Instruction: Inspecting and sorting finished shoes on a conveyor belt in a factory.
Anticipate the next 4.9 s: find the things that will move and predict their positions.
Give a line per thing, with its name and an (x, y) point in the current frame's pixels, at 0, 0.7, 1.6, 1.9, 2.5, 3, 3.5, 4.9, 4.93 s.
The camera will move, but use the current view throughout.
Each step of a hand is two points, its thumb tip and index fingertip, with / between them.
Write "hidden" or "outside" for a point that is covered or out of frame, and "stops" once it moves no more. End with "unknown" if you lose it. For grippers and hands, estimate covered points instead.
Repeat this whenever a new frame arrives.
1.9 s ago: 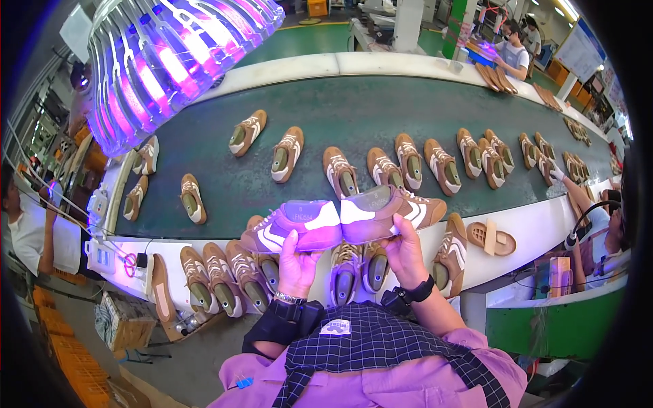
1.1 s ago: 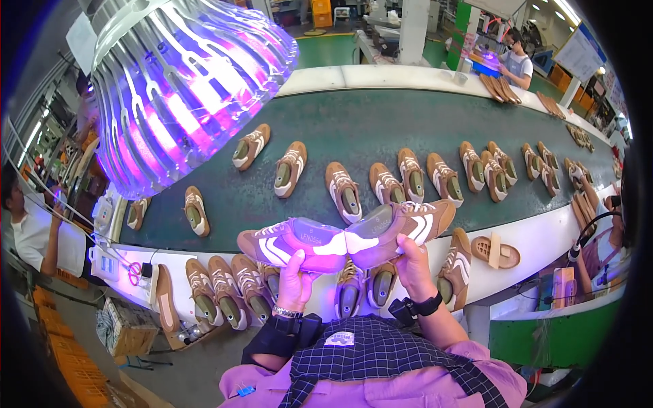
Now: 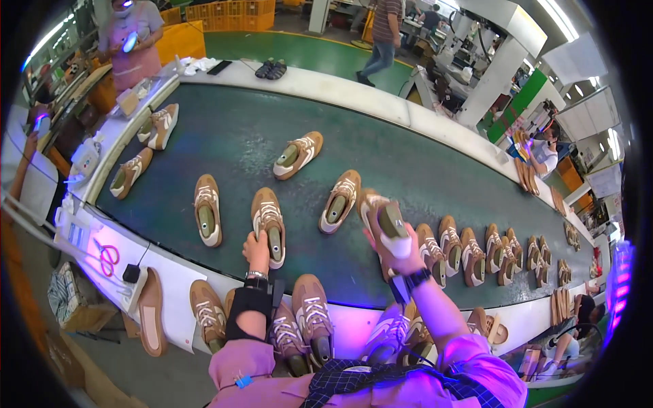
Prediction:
brown sneaker with white stripes: (268, 224) (255, 232) stops
brown sneaker with white stripes: (385, 224) (311, 163) (311, 163) (311, 162) (336, 174) stops
brown sneaker with white stripes: (340, 201) (331, 197) (476, 293) (493, 307) (480, 303) (473, 302) (447, 307) (457, 304) (459, 303)
brown sneaker with white stripes: (388, 263) (388, 263) (388, 263) (388, 263) (388, 263) (375, 251) (413, 312) (394, 314) (391, 312)
left hand: (257, 235)/(249, 235) (330, 224)/(316, 206) (357, 225)/(335, 208) (329, 187)/(306, 173) (368, 210)/(343, 198) (381, 256)/(371, 237) (413, 357)/(398, 312) (389, 327)/(395, 312) (388, 323)/(394, 309)
right hand: (397, 220)/(380, 211) (354, 201)/(353, 198) (494, 303)/(469, 292) (511, 312)/(486, 304) (495, 303)/(471, 300) (493, 309)/(464, 302) (478, 326)/(442, 307) (472, 315)/(457, 302) (475, 313)/(461, 300)

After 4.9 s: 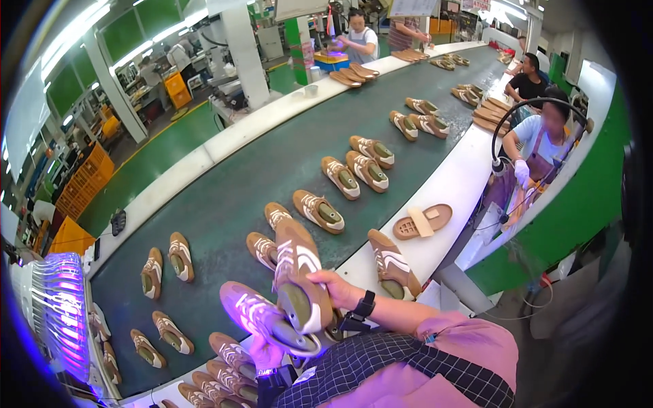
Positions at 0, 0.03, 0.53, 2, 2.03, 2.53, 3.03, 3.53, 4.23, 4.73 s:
brown sneaker with white stripes: (300, 273) (301, 271) (311, 258) (308, 264) (308, 264) (310, 264) (312, 265) (307, 266) (271, 298) (197, 245)
brown sneaker with white stripes: (265, 318) (263, 319) (243, 309) (244, 310) (244, 311) (244, 309) (240, 314) (243, 317) (204, 292) (203, 298)
left hand: (259, 334)/(266, 316) (257, 331)/(264, 314) (234, 317)/(234, 304) (235, 318)/(239, 306) (235, 318)/(239, 306) (237, 316)/(241, 306) (238, 319)/(237, 309) (236, 323)/(235, 312) (219, 299)/(207, 304) (220, 309)/(208, 310)
right hand: (309, 275)/(291, 275) (310, 272)/(292, 271) (318, 258)/(302, 256) (313, 263)/(299, 266) (313, 263)/(299, 266) (313, 263)/(300, 267) (316, 267)/(304, 268) (314, 266)/(302, 266) (280, 283)/(267, 297) (200, 232)/(191, 245)

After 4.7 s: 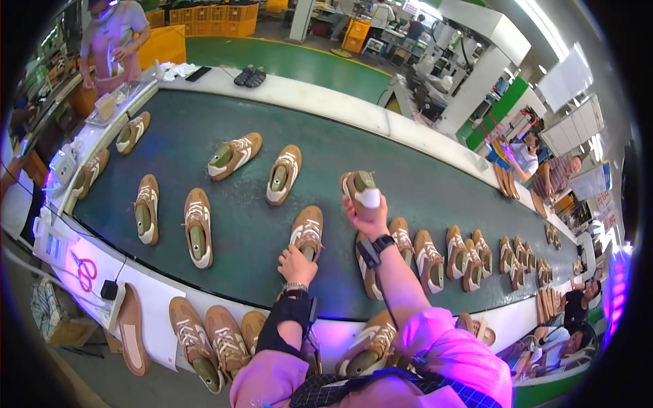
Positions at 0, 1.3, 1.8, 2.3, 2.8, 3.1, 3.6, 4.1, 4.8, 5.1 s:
brown sneaker with white stripes: (361, 194) hidden (416, 216) stops
brown sneaker with white stripes: (305, 237) hidden (374, 278) stops
brown sneaker with white stripes: (368, 265) (346, 292) (334, 304) (352, 315) (367, 318) (364, 303) (365, 321) (370, 293) (357, 300) (357, 300)
brown sneaker with white stripes: (401, 240) hidden (380, 242) (417, 265) (423, 319) (424, 310) (411, 327) (433, 302) (430, 306) (429, 307)
left hand: (308, 262)/(293, 249) (347, 291)/(340, 286) (348, 327)/(352, 317) (376, 346)/(381, 320) (387, 342)/(395, 326) (381, 336)/(388, 317) (381, 345)/(386, 330) (392, 315)/(400, 299) (383, 314)/(376, 301) (382, 313)/(376, 300)
right hand: (379, 190)/(354, 187) (388, 280)/(382, 273) (383, 263)/(399, 256) (451, 297)/(441, 282) (463, 361)/(454, 327) (480, 354)/(482, 311) (451, 343)/(429, 331) (473, 310)/(459, 298) (463, 313)/(451, 306) (462, 314)/(450, 306)

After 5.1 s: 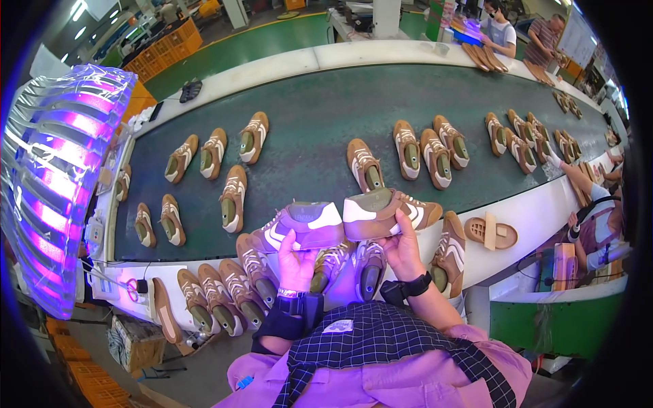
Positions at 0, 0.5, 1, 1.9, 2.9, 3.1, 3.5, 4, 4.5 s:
brown sneaker with white stripes: (299, 227) (300, 228) (298, 229) (300, 236) (322, 269) (318, 256) (328, 247) (337, 257) (299, 241)
brown sneaker with white stripes: (390, 214) (390, 215) (393, 217) (392, 221) (399, 239) (401, 238) (416, 234) (399, 234) (386, 222)
left hand: (291, 231)/(295, 221) (293, 230)/(296, 222) (293, 233)/(294, 224) (290, 239)/(293, 227) (314, 249)/(316, 245) (322, 225)/(325, 222) (319, 233)/(323, 231) (326, 229)/(335, 223) (282, 240)/(290, 220)
right hand: (401, 213)/(390, 207) (400, 214)/(390, 208) (402, 216)/(392, 208) (408, 217)/(396, 210) (413, 234)/(396, 229) (411, 233)/(392, 228) (427, 231)/(409, 224) (411, 231)/(393, 225) (405, 221)/(388, 211)

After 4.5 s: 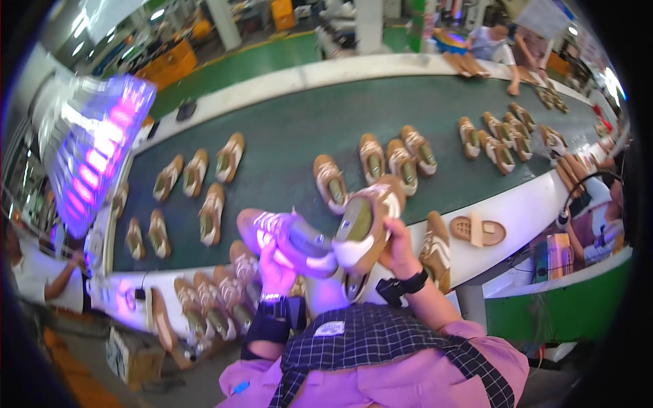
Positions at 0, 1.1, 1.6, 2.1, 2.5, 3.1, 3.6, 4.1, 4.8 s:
brown sneaker with white stripes: (288, 241) (285, 244) (282, 246) (288, 252) (331, 272) (331, 280) stops
brown sneaker with white stripes: (368, 221) (372, 227) (373, 229) (370, 234) (370, 242) (361, 254) (360, 251) (350, 247) (365, 232)
brown sneaker with white stripes: (246, 267) (246, 267) (246, 267) (246, 267) (246, 267) (258, 277) (269, 270) (274, 268) (271, 248)
left hand: (272, 241)/(280, 224) (268, 248)/(277, 236) (266, 249)/(273, 237) (274, 250)/(279, 239) (318, 273)/(326, 265) (247, 250)/(234, 252) (268, 269)/(272, 264) (270, 264)/(282, 259) (267, 251)/(276, 241)
right hand: (386, 219)/(370, 211) (383, 227)/(371, 221) (382, 230)/(370, 224) (386, 228)/(375, 223) (386, 231)/(371, 225) (375, 243)/(362, 239) (375, 239)/(360, 236) (361, 237)/(350, 232) (375, 232)/(364, 226)

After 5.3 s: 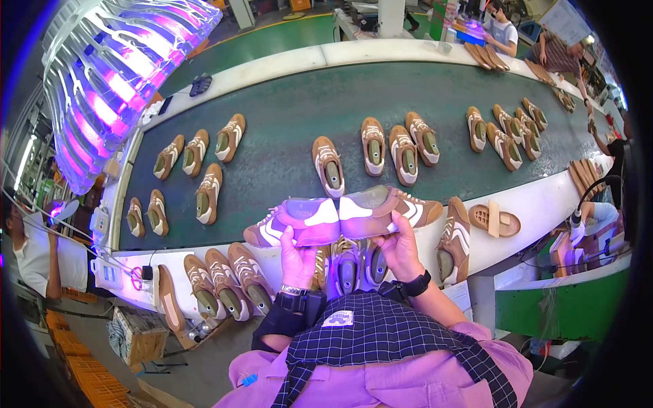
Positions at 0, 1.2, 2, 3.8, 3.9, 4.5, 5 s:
brown sneaker with white stripes: (388, 212) (396, 209) (397, 208) (353, 219) (349, 213) (282, 172) (268, 124)
brown sneaker with white stripes: hidden (290, 221) (297, 220) (238, 199) (238, 199) (229, 196) (230, 197)
right hand: (397, 213)/(386, 206) (404, 216)/(392, 204) (405, 213)/(396, 204) (363, 210)/(348, 213) (359, 203)/(344, 206) (288, 168)/(279, 174) (274, 120)/(267, 123)

